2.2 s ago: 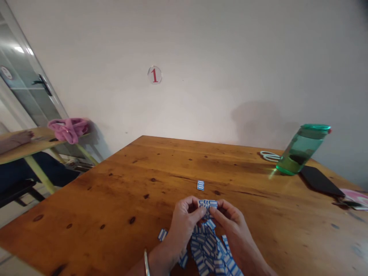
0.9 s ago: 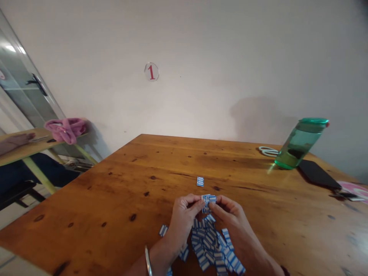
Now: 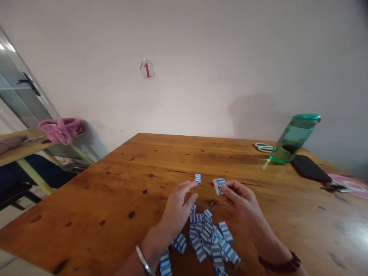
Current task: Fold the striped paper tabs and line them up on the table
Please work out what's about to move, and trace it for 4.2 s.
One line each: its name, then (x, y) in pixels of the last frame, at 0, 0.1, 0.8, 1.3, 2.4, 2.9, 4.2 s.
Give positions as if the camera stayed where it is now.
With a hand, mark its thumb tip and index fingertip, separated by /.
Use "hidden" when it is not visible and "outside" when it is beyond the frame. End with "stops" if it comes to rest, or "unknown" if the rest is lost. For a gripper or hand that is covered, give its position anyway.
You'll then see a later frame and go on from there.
blue-striped paper tab bundle: (220, 186) (226, 183) (211, 199) (208, 206) (207, 204) (209, 197) (205, 200)
left hand: (197, 194)/(200, 185) (200, 205)/(197, 186) (195, 192)/(199, 195) (200, 224)/(199, 198) (202, 229)/(196, 198) (202, 206)/(201, 189) (205, 200)/(199, 202)
right hand: (219, 186)/(221, 189) (226, 183)/(228, 186) (212, 197)/(214, 205) (211, 205)/(207, 208) (210, 204)/(208, 208) (208, 199)/(211, 205) (205, 201)/(211, 210)

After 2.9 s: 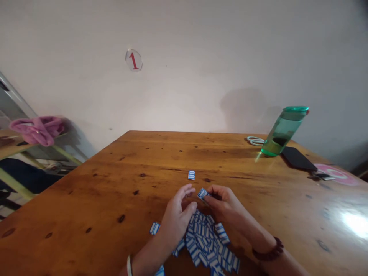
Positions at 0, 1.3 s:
left hand: (196, 205)/(194, 187) (199, 199)/(193, 201)

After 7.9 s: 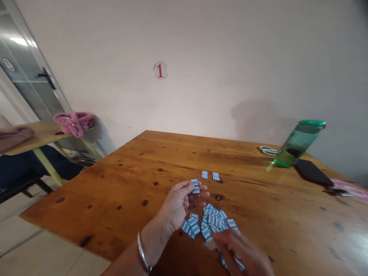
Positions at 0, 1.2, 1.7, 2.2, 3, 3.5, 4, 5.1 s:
blue-striped paper tab bundle: (195, 186) (211, 193) (214, 196) (213, 196) (214, 195) (209, 193) (212, 195) (214, 192)
blue-striped paper tab: (210, 244) (221, 192) (218, 196) (220, 193) (219, 191) (219, 190) hidden hidden
left hand: (195, 184)/(200, 184) (216, 190)/(213, 192) (218, 194)/(219, 196) (217, 193)/(218, 196) (222, 196)/(220, 198) (211, 191)/(211, 193) (212, 194)/(212, 192) (217, 195)/(221, 193)
right hand: (216, 244)/(207, 244) (223, 187)/(221, 186) (220, 190)/(219, 193) (223, 188)/(224, 192) (218, 190)/(217, 180) (222, 188)/(220, 193) (215, 191)/(219, 199) (215, 190)/(219, 198)

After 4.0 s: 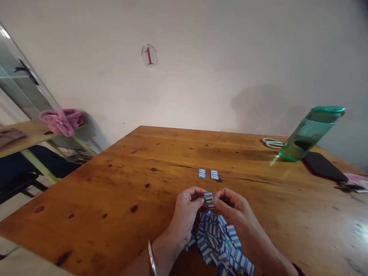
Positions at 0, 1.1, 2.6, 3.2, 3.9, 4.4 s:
blue-striped paper tab bundle: (209, 200) (211, 196) (211, 201) (187, 183) (187, 183) (194, 187)
left hand: (209, 199)/(208, 196) (215, 201)/(219, 197) (214, 198)/(213, 199) (188, 180)/(185, 179) (187, 180)/(185, 179) (195, 184)/(194, 181)
right hand: (211, 196)/(216, 206) (212, 194)/(217, 202) (215, 193)/(216, 203) (218, 218)/(220, 227) (214, 237)/(209, 233) (207, 206)/(210, 214)

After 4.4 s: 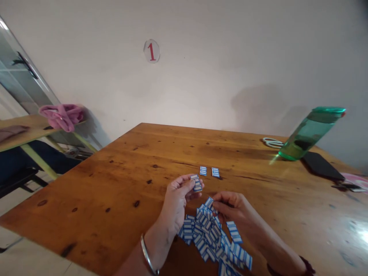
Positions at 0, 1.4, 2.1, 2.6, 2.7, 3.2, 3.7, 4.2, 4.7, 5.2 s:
blue-striped paper tab bundle: (196, 183) (213, 195) (194, 181) (196, 182) (198, 184) (203, 189) (208, 193) (209, 192) (210, 193) (206, 190)
blue-striped paper tab: hidden hidden hidden (206, 204) (210, 198) (211, 194) (213, 192) (213, 192) hidden hidden
left hand: (197, 180)/(196, 178) (215, 193)/(218, 190) (197, 180)/(196, 177) (199, 181)/(198, 180) (201, 182)/(201, 181) (206, 187)/(207, 186) (213, 191)/(212, 191) (213, 192)/(208, 194) (214, 194)/(211, 194) (211, 191)/(207, 190)
right hand: (209, 201)/(212, 210) (215, 194)/(219, 203) (206, 215)/(205, 214) (205, 205)/(209, 216) (208, 196)/(213, 212) (214, 193)/(216, 201) (213, 192)/(217, 202) (214, 192)/(218, 201) (212, 193)/(215, 198) (212, 195)/(212, 200)

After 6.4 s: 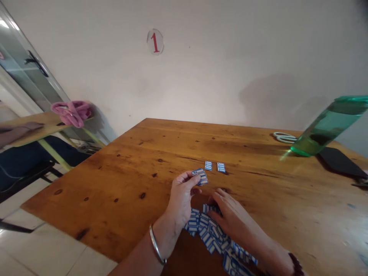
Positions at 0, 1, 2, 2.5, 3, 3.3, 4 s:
blue-striped paper tab bundle: (200, 176) (201, 178) (206, 182) (212, 188) (214, 188) (215, 188) (219, 187)
left hand: (204, 176)/(200, 176) (204, 176)/(200, 177) (209, 182)/(206, 182) (216, 188)/(214, 189) (218, 190)/(216, 190) (219, 189)/(217, 191) (220, 188)/(221, 191)
right hand: (213, 209)/(210, 210) (213, 210)/(209, 209) (220, 188)/(225, 196) (219, 186)/(225, 195) (219, 186)/(224, 195) (218, 186)/(220, 191) (221, 185)/(221, 190)

